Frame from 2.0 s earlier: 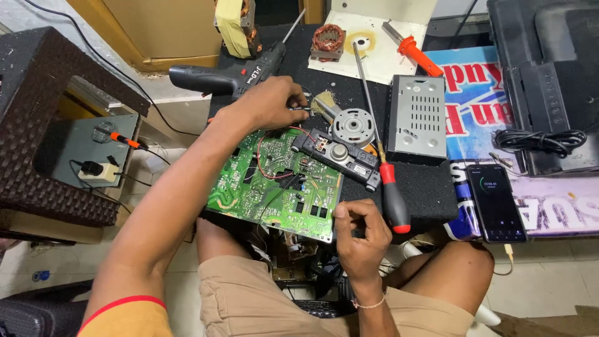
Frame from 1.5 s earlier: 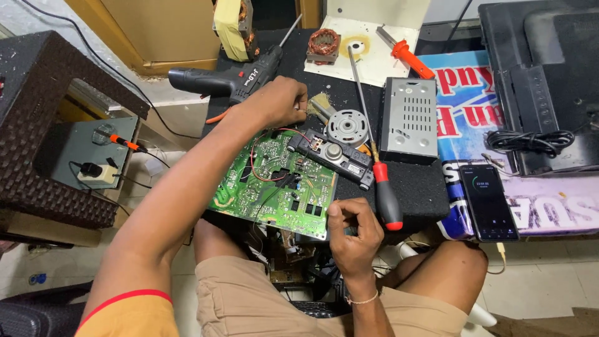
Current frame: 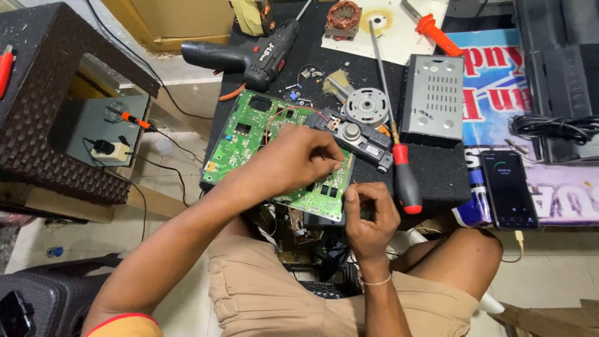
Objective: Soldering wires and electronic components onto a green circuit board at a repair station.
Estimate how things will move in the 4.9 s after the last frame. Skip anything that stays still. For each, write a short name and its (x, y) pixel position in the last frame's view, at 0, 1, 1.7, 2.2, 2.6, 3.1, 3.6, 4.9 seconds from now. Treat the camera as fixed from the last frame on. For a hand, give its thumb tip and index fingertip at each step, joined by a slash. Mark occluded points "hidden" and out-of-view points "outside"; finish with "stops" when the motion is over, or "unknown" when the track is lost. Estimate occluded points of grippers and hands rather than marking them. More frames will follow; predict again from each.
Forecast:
left hand: (337, 166)/(339, 164) (300, 92)/(297, 93) (300, 78)/(306, 83) (296, 100)/(286, 75) (305, 91)/(301, 83) (285, 88)/(281, 85) (309, 105)/(287, 84) (333, 102)/(297, 82)

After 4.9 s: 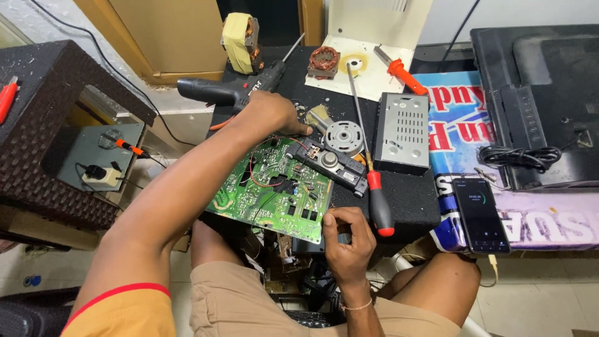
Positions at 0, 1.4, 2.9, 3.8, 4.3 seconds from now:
left hand: (315, 133)/(283, 114) (293, 106)/(300, 107) (295, 110)/(301, 109) (286, 107)/(292, 113) (278, 111)/(288, 117)

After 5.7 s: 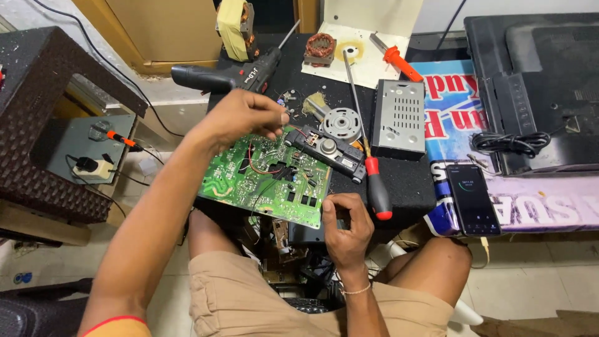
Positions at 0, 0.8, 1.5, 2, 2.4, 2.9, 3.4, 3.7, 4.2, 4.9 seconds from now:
small dark metal component: (285, 119) (311, 202) (259, 225) (295, 284) (303, 284) (306, 287) (313, 282) (315, 280) (314, 275) (317, 270)
left hand: (281, 121)/(285, 116) (311, 212)/(314, 200) (260, 233)/(266, 224) (292, 284)/(300, 285) (299, 288)/(305, 287) (302, 289)/(307, 287) (315, 294)/(317, 296) (314, 289)/(314, 290) (313, 276)/(315, 282) (312, 271)/(318, 275)
right hand: (328, 199)/(329, 201) (312, 219)/(323, 209) (302, 203)/(304, 200) (290, 100)/(290, 96) (277, 84)/(277, 79) (307, 290)/(302, 276) (315, 281)/(314, 283) (315, 273)/(318, 288) (316, 271)/(315, 276) (322, 266)/(320, 270)

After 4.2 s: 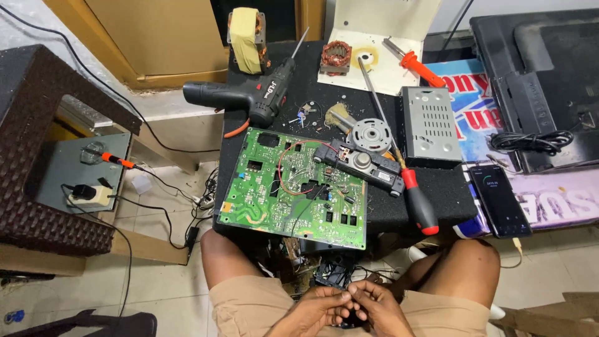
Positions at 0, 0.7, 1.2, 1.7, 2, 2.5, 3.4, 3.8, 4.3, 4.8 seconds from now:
small dark metal component: (350, 293) (350, 286) (349, 281) (349, 281) (345, 282) (349, 285) (344, 282) (352, 289) (350, 287) (348, 283)
left hand: (350, 295)/(353, 301) (347, 289)/(352, 292) (343, 282)/(348, 287) (343, 279)/(347, 283) (341, 282)/(343, 284) (348, 287)/(344, 291) (342, 279)/(343, 279) (350, 288)/(350, 287) (350, 283)/(351, 285) (345, 285)/(350, 286)
right hand: (349, 288)/(349, 293) (353, 281)/(351, 285) (352, 276)/(353, 281) (352, 278)/(354, 281) (346, 280)/(351, 284) (348, 280)/(354, 286) (344, 285)/(346, 289) (354, 291)/(356, 296) (351, 288)/(348, 280) (349, 284)/(351, 282)

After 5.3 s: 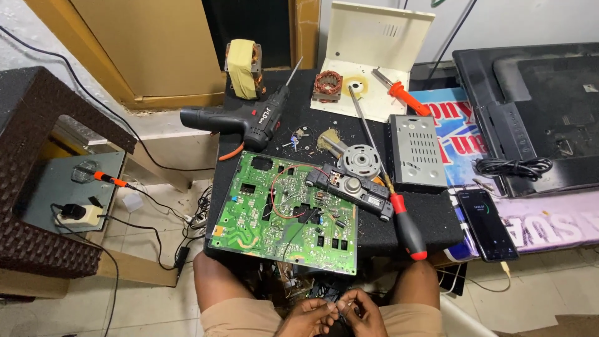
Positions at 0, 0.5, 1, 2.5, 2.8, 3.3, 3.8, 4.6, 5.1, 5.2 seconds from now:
small dark metal component: (336, 304) (333, 300) (335, 302) hidden hidden hidden (347, 292) (348, 297) stops
left hand: (334, 306)/(337, 309) (329, 301)/(333, 304) (332, 301)/(335, 307) (338, 309)/(338, 312) (339, 290)/(336, 301) (341, 289)/(339, 297) (344, 288)/(345, 292) (346, 292)/(344, 296) stops
right hand: (339, 301)/(342, 305) (338, 298)/(339, 303) (340, 300)/(341, 305) (344, 296)/(349, 307) (346, 295)/(346, 301) (346, 296)/(347, 298) (348, 294)/(349, 295) (351, 294)/(351, 294) stops

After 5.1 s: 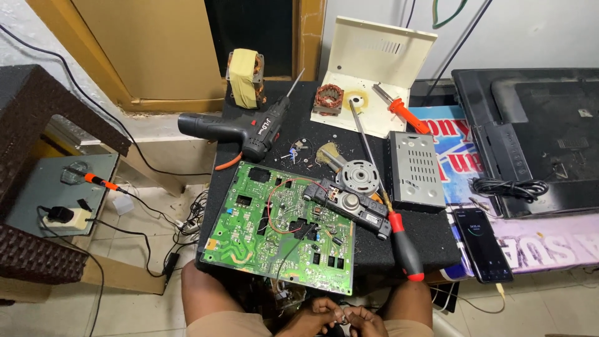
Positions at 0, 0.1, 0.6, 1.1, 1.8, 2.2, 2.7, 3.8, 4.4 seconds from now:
left hand: (339, 312)/(338, 314) (342, 309)/(339, 313) (340, 306)/(339, 308) (329, 298)/(329, 308) (328, 308)/(327, 314) (330, 309)/(327, 314) stops

